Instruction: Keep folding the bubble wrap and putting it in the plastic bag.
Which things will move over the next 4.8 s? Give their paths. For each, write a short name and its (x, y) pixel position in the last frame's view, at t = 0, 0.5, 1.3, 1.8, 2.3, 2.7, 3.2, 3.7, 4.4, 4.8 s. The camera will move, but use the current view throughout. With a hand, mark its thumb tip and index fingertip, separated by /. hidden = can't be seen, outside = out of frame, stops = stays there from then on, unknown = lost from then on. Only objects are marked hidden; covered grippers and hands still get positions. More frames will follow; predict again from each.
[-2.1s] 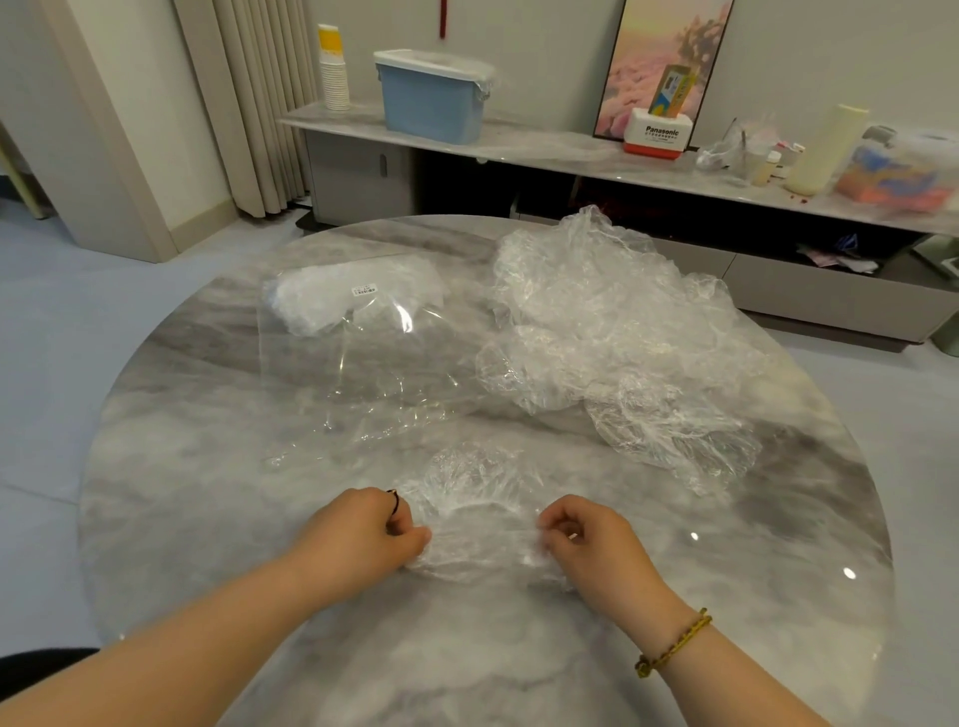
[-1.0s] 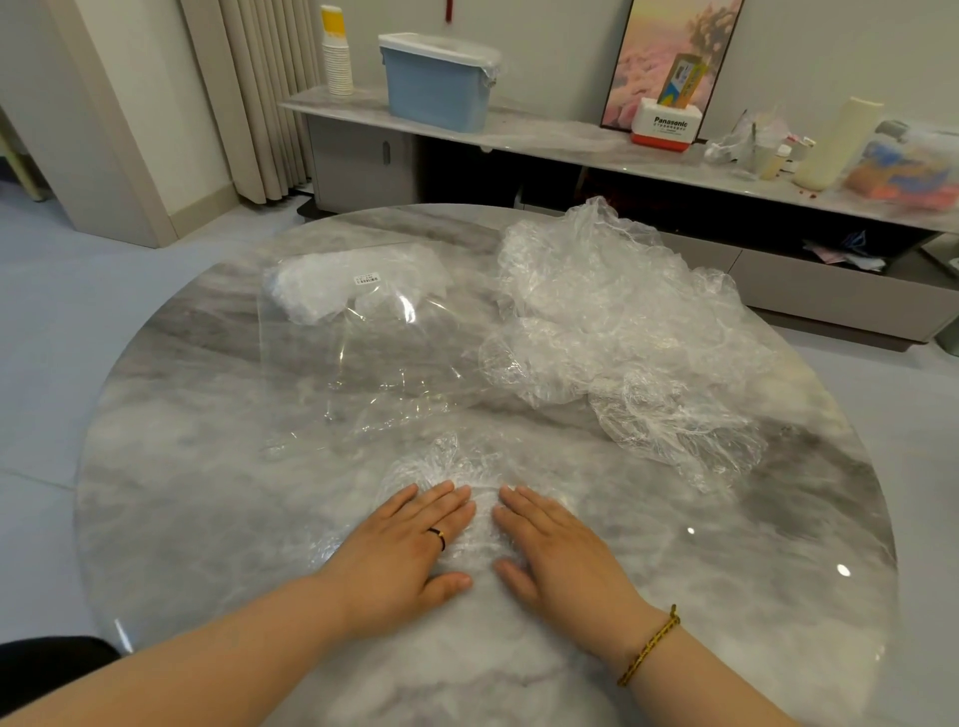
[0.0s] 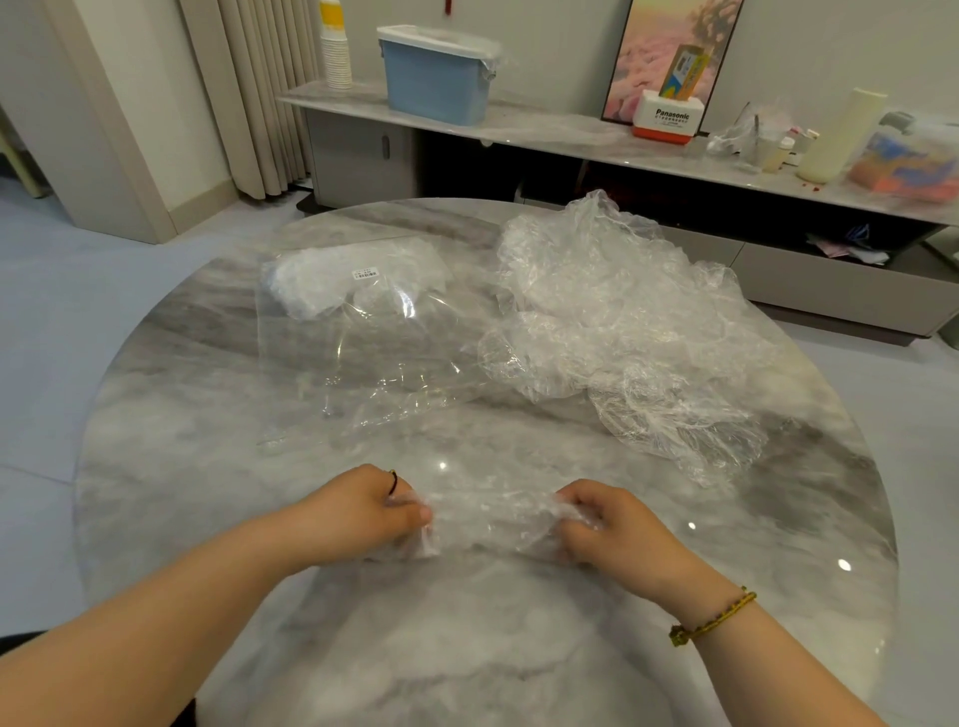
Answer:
clear plastic wrap cover: (487, 523) (487, 524) (484, 498) (490, 497) (498, 510) (456, 488) (533, 416) (484, 513) (487, 529) (483, 532)
left hand: (430, 505)/(417, 534) (485, 528)/(482, 513) unknown
right hand: (552, 521)/(543, 516) (524, 506)/(540, 505) (505, 488)/(507, 471) (488, 512)/(496, 476) (568, 462)/(572, 422) (500, 494)/(515, 528) (515, 464)/(524, 463) (491, 557)/(498, 537) (511, 502)/(517, 524) (507, 509)/(499, 462)

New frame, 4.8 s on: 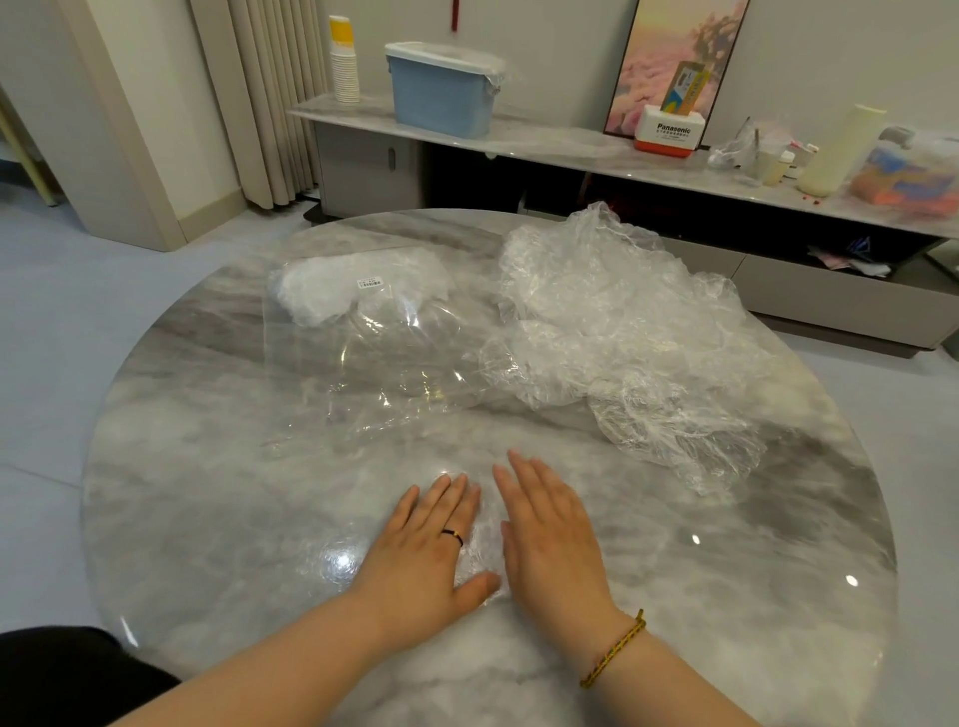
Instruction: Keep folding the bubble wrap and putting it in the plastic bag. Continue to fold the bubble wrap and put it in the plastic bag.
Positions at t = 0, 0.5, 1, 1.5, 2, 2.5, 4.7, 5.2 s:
clear plastic wrap cover: (482, 537) (477, 532) (482, 535) (470, 534) (473, 469) (519, 471) hidden (434, 328)
left hand: (494, 552)/(454, 545) (490, 604)/(482, 476) (486, 507)/(444, 431) (476, 511)/(458, 451) (446, 459)/(444, 444) (326, 392)/(326, 403) unknown
right hand: (506, 514)/(499, 468) (495, 510)/(486, 547) (495, 510)/(521, 470) (488, 524)/(505, 516) (484, 481)/(481, 476) (536, 470)/(525, 461) unknown

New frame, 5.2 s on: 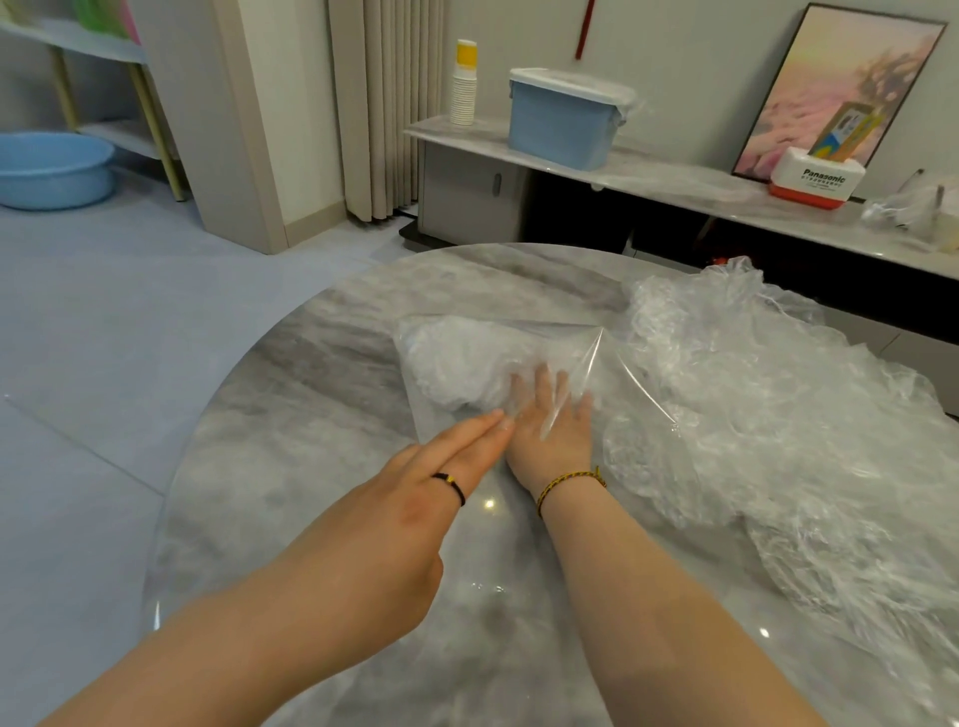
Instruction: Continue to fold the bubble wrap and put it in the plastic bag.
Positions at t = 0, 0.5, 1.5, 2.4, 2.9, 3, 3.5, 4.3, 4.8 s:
clear plastic wrap cover: (548, 393) (574, 386) (551, 372) (532, 366) stops
clear plastic wrap cover: hidden hidden hidden (666, 456) (734, 486) (764, 530) (676, 671) outside (634, 710)
clear plastic bag with label: hidden (529, 433) (501, 429) (486, 415) stops
right hand: (509, 408)/(519, 364) (538, 391)/(572, 392) (497, 519)/(477, 505) (670, 494)/(686, 460) (797, 553)/(775, 538) (794, 623)/(787, 632) outside (777, 694)/(803, 645) outside

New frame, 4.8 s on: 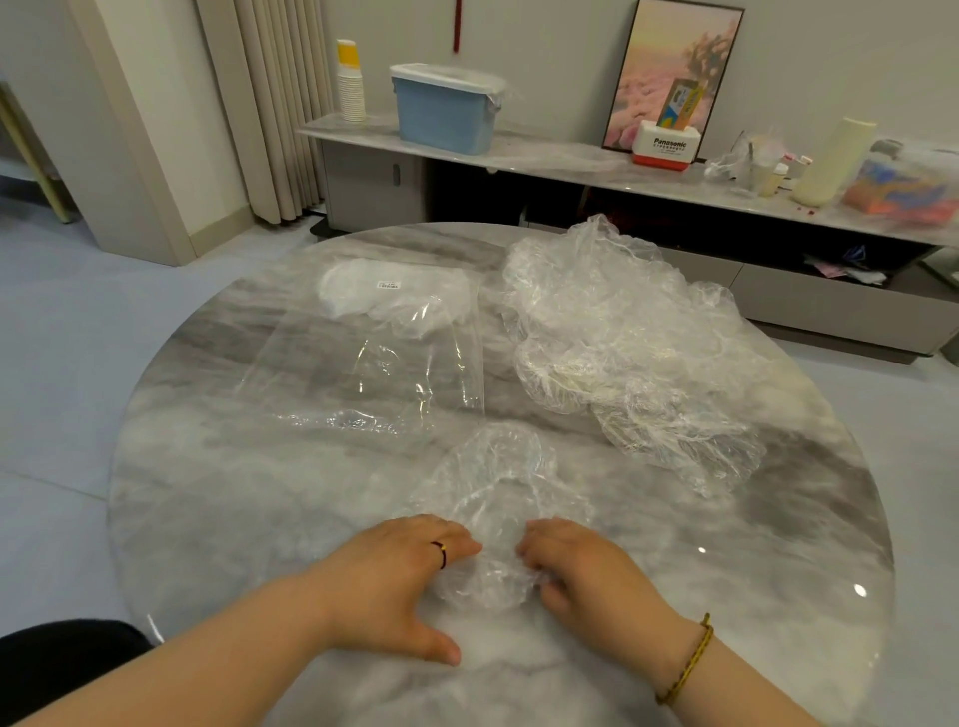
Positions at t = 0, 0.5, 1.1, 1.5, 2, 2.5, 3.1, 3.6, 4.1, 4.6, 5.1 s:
clear plastic wrap cover: (494, 517) (497, 529) (502, 515) (504, 508) (508, 516) (499, 521) (509, 521) (503, 521) (519, 529) (489, 486) (492, 436)
left hand: (465, 646)/(499, 522) (438, 542)/(435, 575) (480, 546)/(500, 522) (475, 551)/(473, 538) (497, 584)/(494, 544) (449, 479)/(440, 483) (492, 521)/(483, 525) (492, 551)/(483, 526) (508, 522)/(506, 480) (496, 506)/(473, 479) (481, 479)/(474, 450)
right hand: (548, 582)/(527, 586) (513, 628)/(501, 576) (549, 534)/(522, 491) (504, 534)/(498, 542) (538, 538)/(526, 542) (549, 526)/(546, 520) (580, 500)/(570, 443) (511, 508)/(509, 533) (572, 472)/(565, 451) (505, 512)/(518, 488) (501, 468)/(484, 454)

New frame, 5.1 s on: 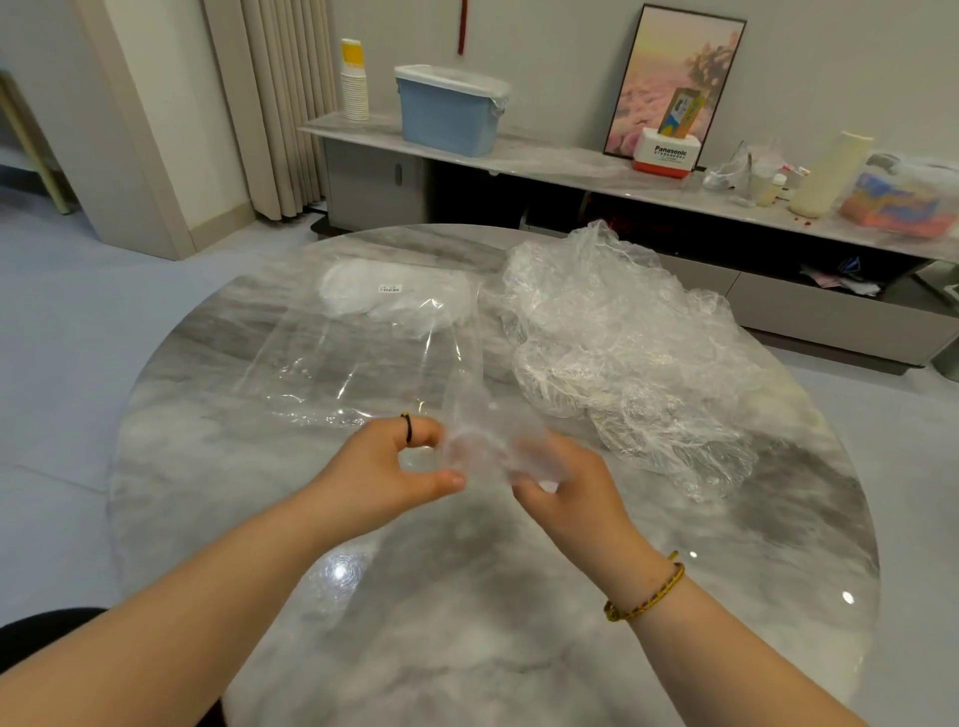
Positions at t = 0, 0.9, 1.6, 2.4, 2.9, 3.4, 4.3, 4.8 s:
clear plastic wrap cover: (491, 438) (458, 494) (459, 509) (448, 504) (420, 461) (413, 444) (375, 406) (399, 324)
left hand: (481, 479)/(475, 451) (427, 474)/(416, 452) (460, 534)/(429, 545) (452, 552)/(450, 468) (422, 459)/(382, 472) (287, 389)/(290, 404) (294, 371)/(303, 317) (330, 410)/(329, 325)
right hand: (500, 469)/(484, 454) (486, 494)/(487, 480) (475, 524)/(453, 493) (472, 543)/(452, 519) (409, 458)/(423, 455) (418, 441)/(415, 445) (401, 411)/(387, 410) (383, 344)/(380, 334)

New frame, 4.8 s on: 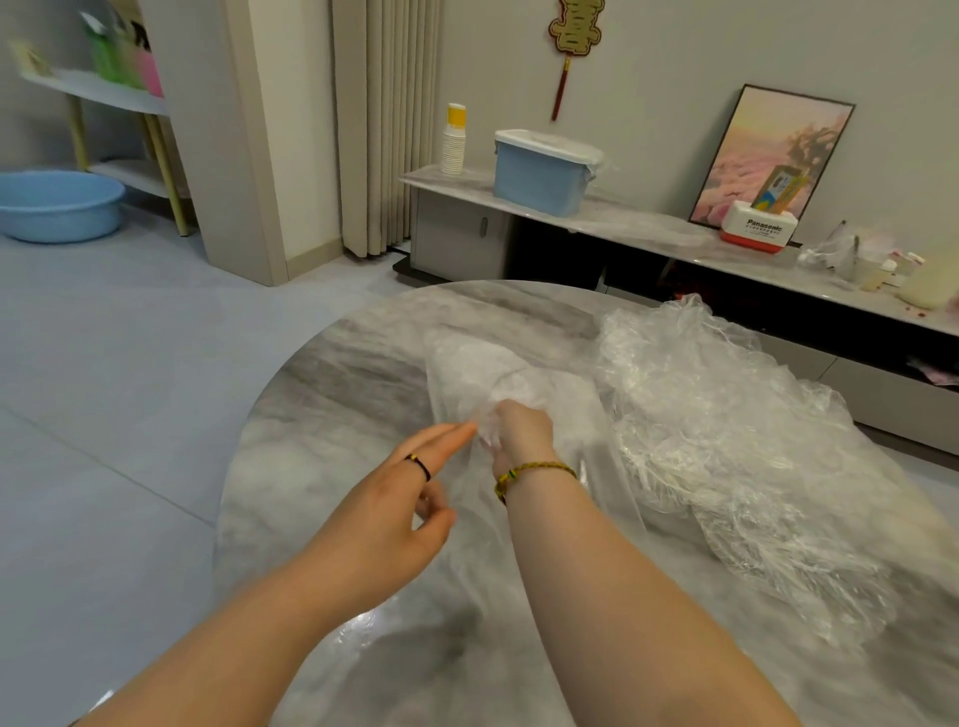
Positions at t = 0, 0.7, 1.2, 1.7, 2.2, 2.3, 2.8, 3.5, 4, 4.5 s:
clear plastic wrap cover: (509, 397) (459, 388) (456, 388) (463, 384) (443, 367) (419, 370) (402, 352) stops
clear plastic wrap cover: hidden hidden hidden hidden hidden hidden hidden (671, 473) (609, 619) (591, 601)
clear plastic bag with label: (524, 450) (506, 445) (506, 453) (503, 443) (496, 448) (482, 440) (455, 406) stops
left hand: (460, 498)/(485, 420) (451, 502)/(484, 426) (427, 486)/(452, 411) (415, 486)/(446, 405) (391, 473)/(390, 387) (376, 465)/(358, 383) (360, 471)/(366, 405) (453, 467)/(458, 410) outside/(533, 698) (504, 682)/(475, 674)
right hand: (490, 415)/(485, 403) (444, 371)/(460, 384) (447, 394)/(470, 366) (444, 400)/(454, 366) (423, 411)/(436, 362) (429, 431)/(429, 379) (560, 473)/(555, 471) (660, 507)/(663, 513) outside/(604, 716) (673, 703)/(649, 703)

